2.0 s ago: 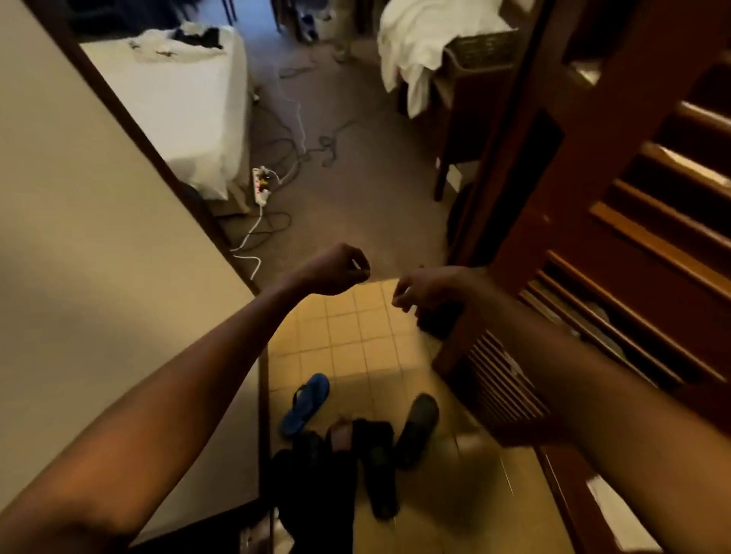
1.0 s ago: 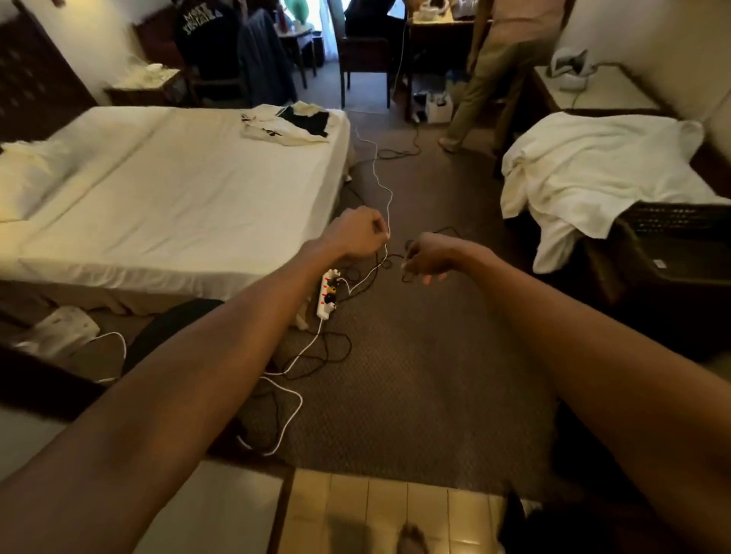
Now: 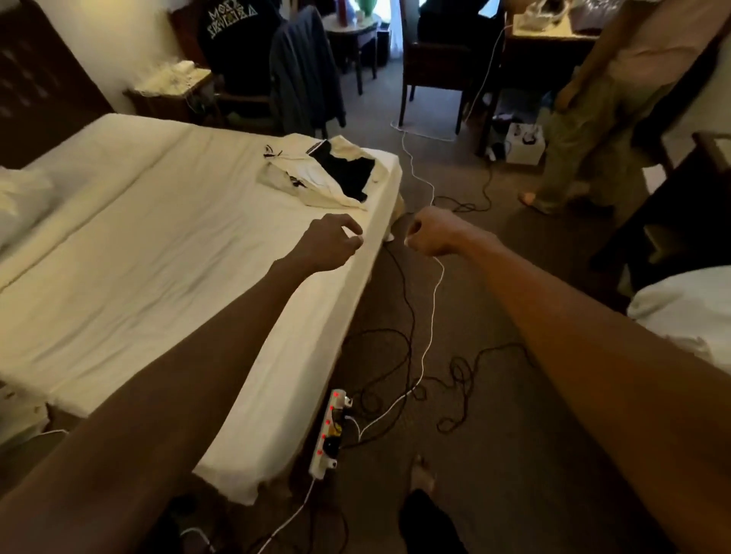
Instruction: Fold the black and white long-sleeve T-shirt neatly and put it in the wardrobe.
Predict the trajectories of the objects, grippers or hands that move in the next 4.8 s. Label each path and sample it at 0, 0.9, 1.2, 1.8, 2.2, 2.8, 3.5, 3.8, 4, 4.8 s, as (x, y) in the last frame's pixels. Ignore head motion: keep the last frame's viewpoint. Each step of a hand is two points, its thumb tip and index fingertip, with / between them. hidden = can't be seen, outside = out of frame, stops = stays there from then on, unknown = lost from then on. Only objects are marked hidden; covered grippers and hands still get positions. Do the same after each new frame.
black and white long-sleeve T-shirt: (333, 170) (333, 170) (333, 170) (333, 170) (320, 176) (311, 141) (233, 54) (182, 52) (144, 64) (151, 121)
left hand: (360, 238)/(360, 237) (320, 109)/(319, 111) (307, 111)/(306, 111) (276, 139)/(277, 142) (275, 154)/(264, 165) (258, 124)/(257, 120) (180, 49)/(178, 66) (94, 44)/(92, 61) (63, 52)/(61, 70) (28, 97)/(56, 110)
right hand: (410, 241)/(406, 237) (349, 107)/(351, 111) (331, 115)/(333, 118) (293, 137)/(294, 136) (273, 143)/(273, 136) (266, 101)/(272, 106) (172, 8)/(180, 20) (125, 7)/(129, 14) (103, 21)/(110, 29) (44, 37)/(51, 57)

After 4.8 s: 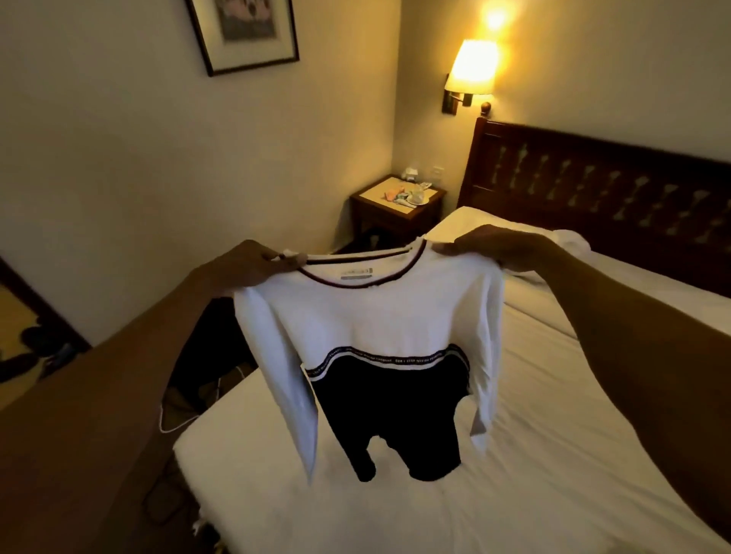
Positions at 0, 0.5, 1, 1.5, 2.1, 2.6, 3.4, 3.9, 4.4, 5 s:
black and white long-sleeve T-shirt: (383, 363) (292, 329) (247, 318) (322, 430) (346, 467) (385, 485) (392, 485) (394, 487) (393, 495) (392, 499)
left hand: (304, 257)/(281, 278) (204, 225)/(199, 237) (197, 292)/(191, 310) (358, 487)/(351, 503) outside outside outside outside outside outside
right hand: (436, 247)/(448, 257) (342, 211)/(349, 219) (329, 248)/(342, 260) (427, 436)/(430, 438) (481, 518)/(482, 519) (543, 549)/(542, 547) outside outside outside outside

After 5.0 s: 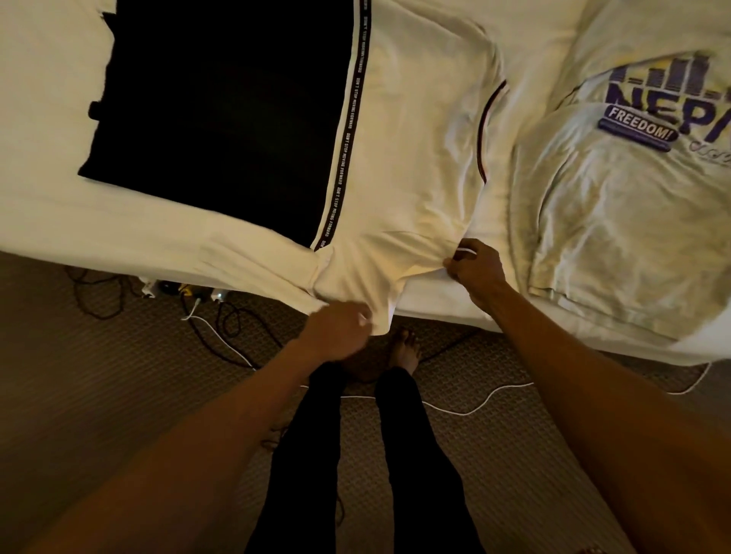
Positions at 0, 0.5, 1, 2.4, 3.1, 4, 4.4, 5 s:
black and white long-sleeve T-shirt: (314, 126) (307, 135) (307, 139) (317, 140) (321, 135) (332, 103) (330, 107) (329, 89)
left hand: (371, 324)/(369, 313) (301, 333)/(302, 317) (327, 266)/(311, 262) outside outside outside outside outside
right hand: (444, 267)/(449, 249) (393, 285)/(401, 280) (393, 269)/(405, 279) (481, 18)/(486, 29) outside outside outside outside

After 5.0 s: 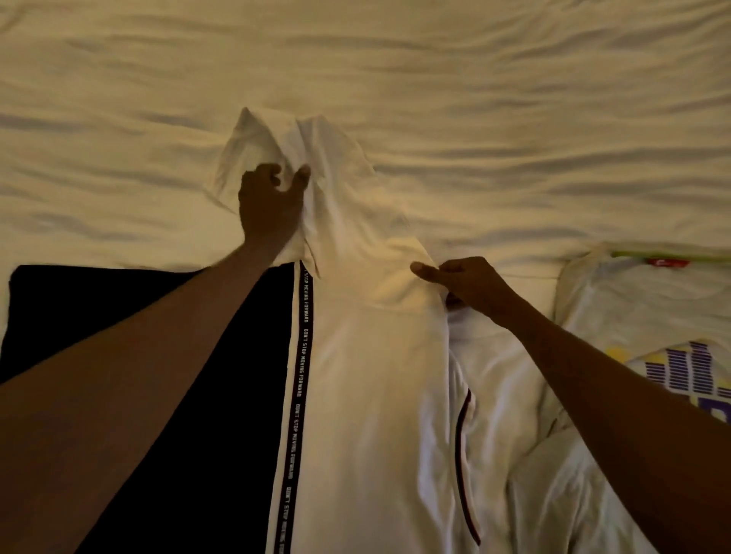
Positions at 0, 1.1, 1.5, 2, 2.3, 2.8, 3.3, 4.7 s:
black and white long-sleeve T-shirt: (263, 406) (277, 473) (239, 472) (239, 472) (229, 467) (195, 492) (220, 487) (242, 414)
left hand: (306, 170)/(285, 180) (474, 388)/(483, 382) (364, 480)/(373, 454) outside outside outside outside (11, 238)/outside
right hand: (413, 269)/(438, 294) (467, 547)/(489, 534) (425, 549)/(431, 517) outside outside outside (132, 459)/(137, 445) (144, 257)/(167, 241)

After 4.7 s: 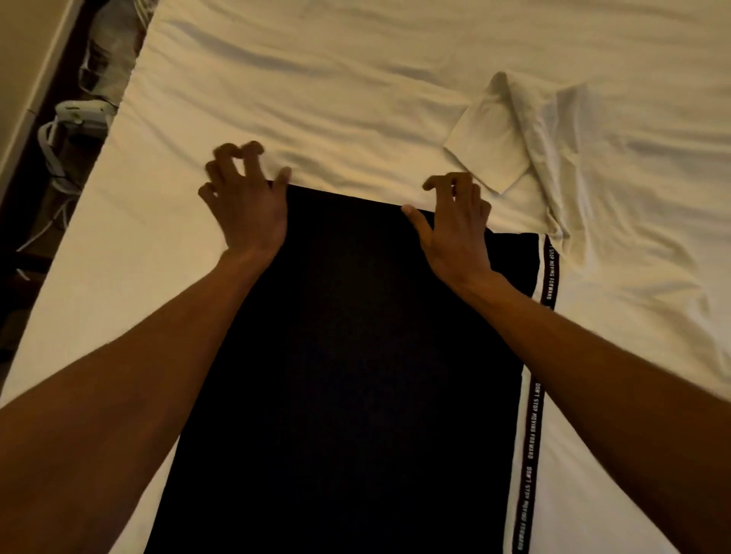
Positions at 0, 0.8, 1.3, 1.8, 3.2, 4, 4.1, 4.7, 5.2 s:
black and white long-sleeve T-shirt: (480, 383) (489, 406) (489, 406) (489, 406) (506, 505) outside (505, 520) (475, 400) (495, 398)
left hand: (284, 172)/(262, 158) (372, 327)/(353, 283) (308, 409)/(288, 359) (226, 527)/(205, 476) outside outside outside (452, 461)/(433, 396) (496, 354)/(489, 335)
right hand: (412, 207)/(427, 194) (415, 336)/(429, 296) (383, 431)/(411, 385) outside/(434, 507) outside outside outside outside/(706, 553) outside

